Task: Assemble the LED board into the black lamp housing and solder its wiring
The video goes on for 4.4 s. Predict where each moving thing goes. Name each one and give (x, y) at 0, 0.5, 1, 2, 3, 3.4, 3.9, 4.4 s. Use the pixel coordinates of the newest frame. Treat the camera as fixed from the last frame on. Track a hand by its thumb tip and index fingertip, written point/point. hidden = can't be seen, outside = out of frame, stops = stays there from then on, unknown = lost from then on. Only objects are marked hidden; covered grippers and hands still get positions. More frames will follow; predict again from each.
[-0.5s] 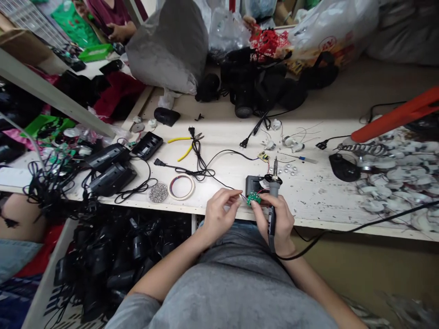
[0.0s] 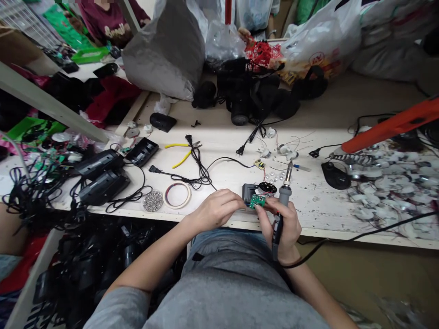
soldering iron: (282, 207) (266, 172) (274, 195) (276, 200) (270, 212) (272, 212) (272, 213) (353, 221)
small green circuit board: (257, 202) (242, 169) (255, 195) (255, 197) (257, 198) (258, 197) (259, 196) (263, 198)
round silver LED reflector: (268, 187) (240, 152) (232, 185) stops
left hand: (237, 205)/(246, 209) (230, 184)/(233, 183) (250, 205)/(251, 207) (253, 204)/(247, 205) (252, 204)/(249, 206) (250, 203)/(249, 206) (250, 205)/(251, 207) (249, 206)/(257, 208)
right hand: (258, 206)/(267, 200) (244, 174)/(250, 166) (259, 195)/(260, 190) (259, 199)/(261, 195) (257, 207)/(257, 204) (260, 207)/(259, 202) (261, 207)/(260, 204) (331, 209)/(338, 207)

